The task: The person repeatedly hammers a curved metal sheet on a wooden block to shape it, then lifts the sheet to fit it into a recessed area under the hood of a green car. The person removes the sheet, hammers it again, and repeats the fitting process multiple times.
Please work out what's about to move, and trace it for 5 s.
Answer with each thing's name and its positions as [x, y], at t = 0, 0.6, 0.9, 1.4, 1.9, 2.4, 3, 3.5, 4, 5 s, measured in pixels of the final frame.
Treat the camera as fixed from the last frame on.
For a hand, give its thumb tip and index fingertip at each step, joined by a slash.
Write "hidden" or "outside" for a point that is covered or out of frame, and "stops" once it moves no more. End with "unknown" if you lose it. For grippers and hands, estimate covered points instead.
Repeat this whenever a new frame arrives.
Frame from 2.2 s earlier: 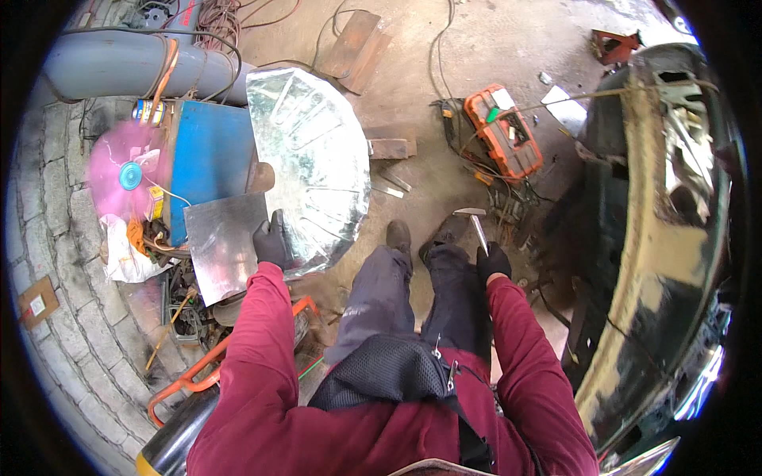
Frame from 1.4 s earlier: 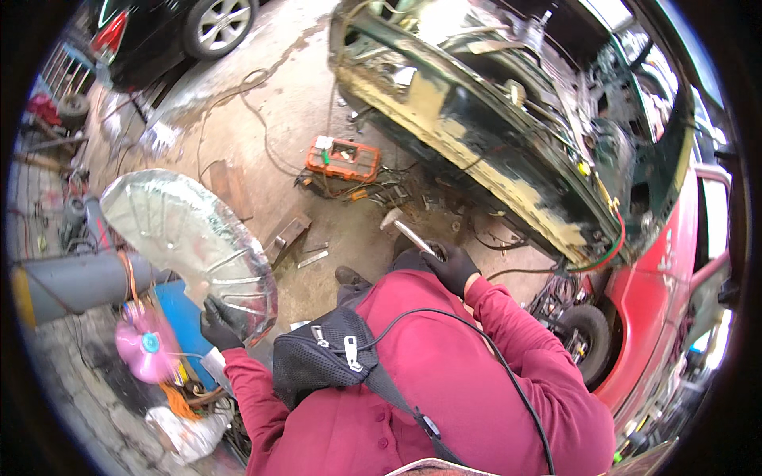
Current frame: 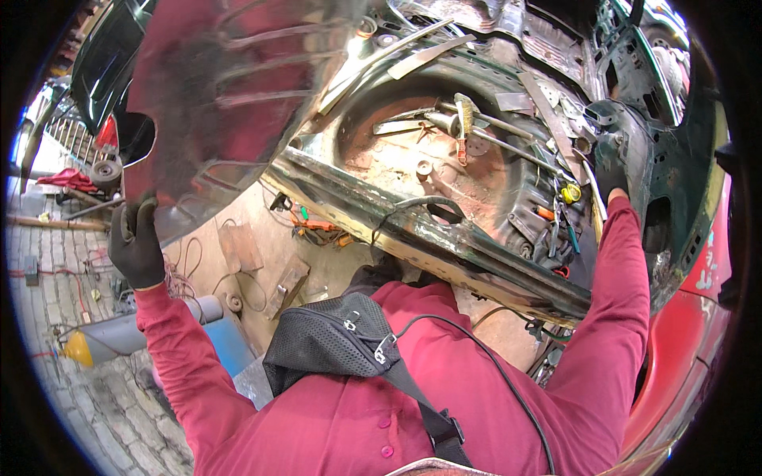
curved semicircular metal sheet: [232, 101] [389, 95] [418, 107] [440, 129] [526, 90] [496, 65] [463, 93] [435, 150] [414, 178] [407, 204]
left hand: [153, 198]/[151, 192] [267, 99]/[253, 88] [303, 107]/[299, 92] [343, 112]/[347, 107] [389, 76]/[380, 52] [440, 55]/[436, 57] [410, 64]/[427, 60] [306, 107]/[306, 100] [294, 113]/[296, 120] [286, 118]/[287, 123]
right hand: [614, 167]/[619, 157] [599, 103]/[596, 97] [547, 138]/[569, 110] [506, 104]/[510, 114] [583, 62]/[585, 75] [560, 79]/[551, 83] [503, 70]/[504, 27] [484, 136]/[499, 135] [456, 160]/[468, 165] [441, 193]/[455, 187]

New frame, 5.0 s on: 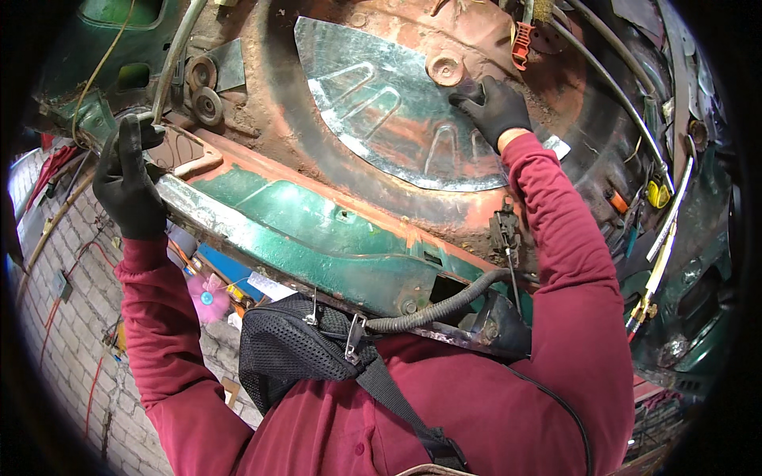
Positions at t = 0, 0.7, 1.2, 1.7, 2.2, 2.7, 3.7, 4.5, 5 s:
right hand: [457, 100]/[481, 90] [473, 92]/[489, 98] [475, 94]/[489, 99] [480, 93]/[496, 99] [479, 92]/[495, 99] [479, 92]/[494, 101] [471, 100]/[487, 99] [465, 102]/[492, 96] [475, 90]/[489, 94]

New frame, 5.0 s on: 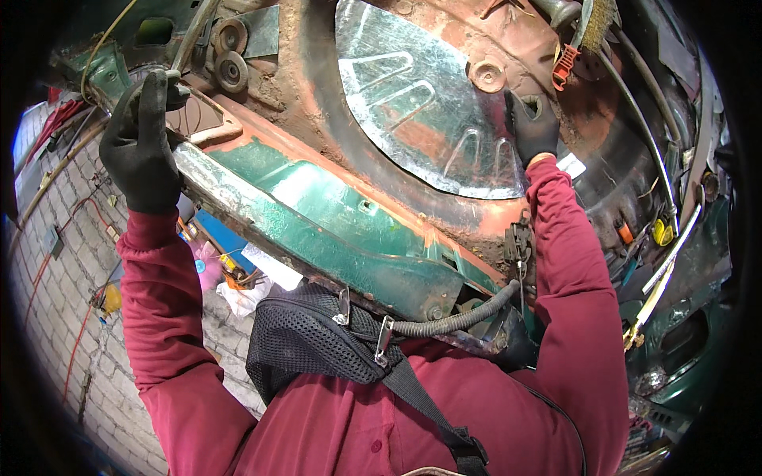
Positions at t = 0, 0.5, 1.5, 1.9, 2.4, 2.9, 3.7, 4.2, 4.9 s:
right hand: [509, 99]/[521, 105] [507, 102]/[521, 109] [510, 114]/[522, 109] [501, 123]/[519, 108] [486, 128]/[512, 96] stops

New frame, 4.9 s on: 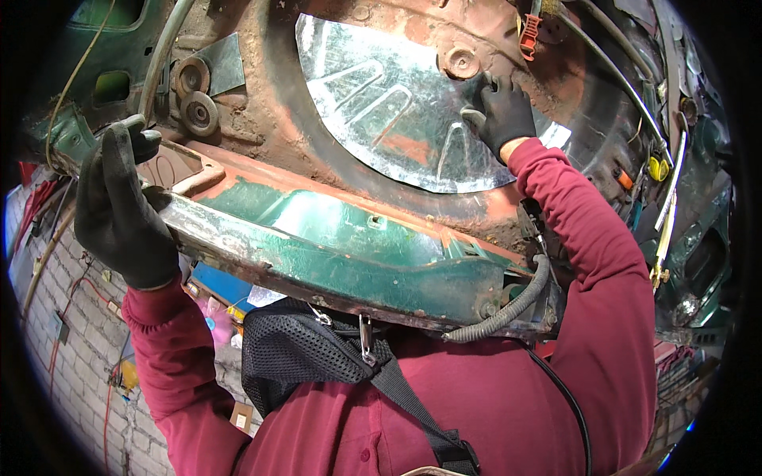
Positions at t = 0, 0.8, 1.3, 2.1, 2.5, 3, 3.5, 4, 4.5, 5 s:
left hand: [121, 151]/[125, 120] [127, 160]/[114, 111] [121, 158]/[117, 112] [121, 144]/[129, 119] [121, 140]/[127, 115] [119, 139]/[127, 118] [123, 138]/[128, 114] [125, 135]/[129, 110] [117, 144]/[123, 116] [116, 143]/[122, 115]

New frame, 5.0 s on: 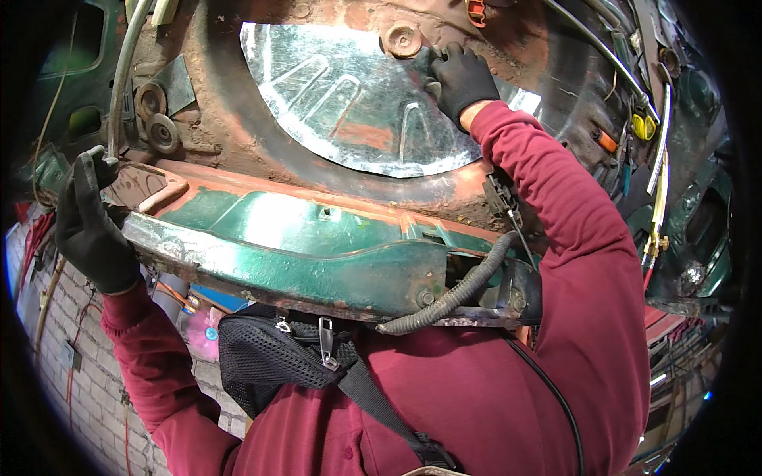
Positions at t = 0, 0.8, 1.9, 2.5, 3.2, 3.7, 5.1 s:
left hand: [86, 175]/[88, 150] [91, 186]/[81, 156] [98, 194]/[83, 154] [84, 186]/[82, 157] [81, 187]/[80, 159] [86, 190]/[76, 170] [89, 184]/[85, 162]
right hand: [431, 84]/[437, 66] [433, 85]/[437, 65] [434, 85]/[443, 70] [437, 85]/[441, 71] [438, 86]/[441, 69] [446, 80]/[440, 64] [457, 72]/[467, 58]

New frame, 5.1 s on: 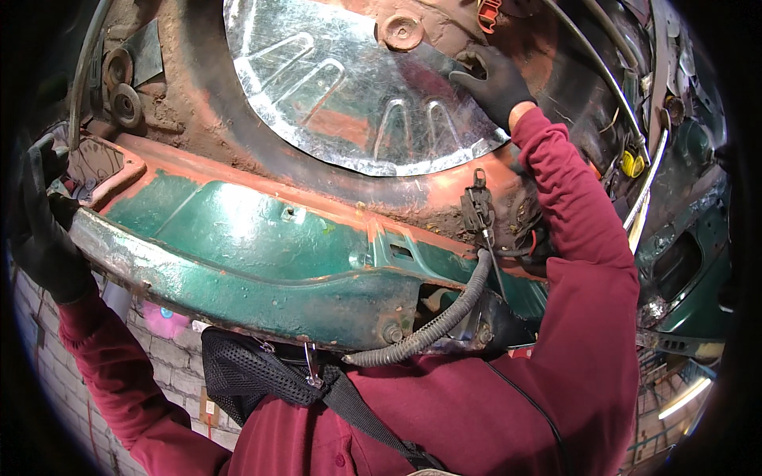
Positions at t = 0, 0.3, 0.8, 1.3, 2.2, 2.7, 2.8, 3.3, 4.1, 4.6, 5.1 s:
curved semicircular metal sheet: [345, 89] [346, 90] [341, 93] [345, 90] [343, 90] [338, 82] [341, 67] outside outside outside [218, 332]
left hand: [42, 174]/[39, 148] [46, 170]/[48, 136] [43, 160]/[47, 137] [46, 159]/[48, 135] [51, 168]/[51, 133] [48, 157]/[49, 132] [47, 155]/[47, 130] [47, 119]/[44, 96] outside outside [208, 398]/[202, 401]
right hand: [451, 73]/[464, 60] [445, 69]/[462, 71] [444, 98]/[450, 81] [450, 144]/[445, 136] [451, 86]/[486, 74] [462, 79]/[481, 86] [480, 58]/[503, 75] unknown

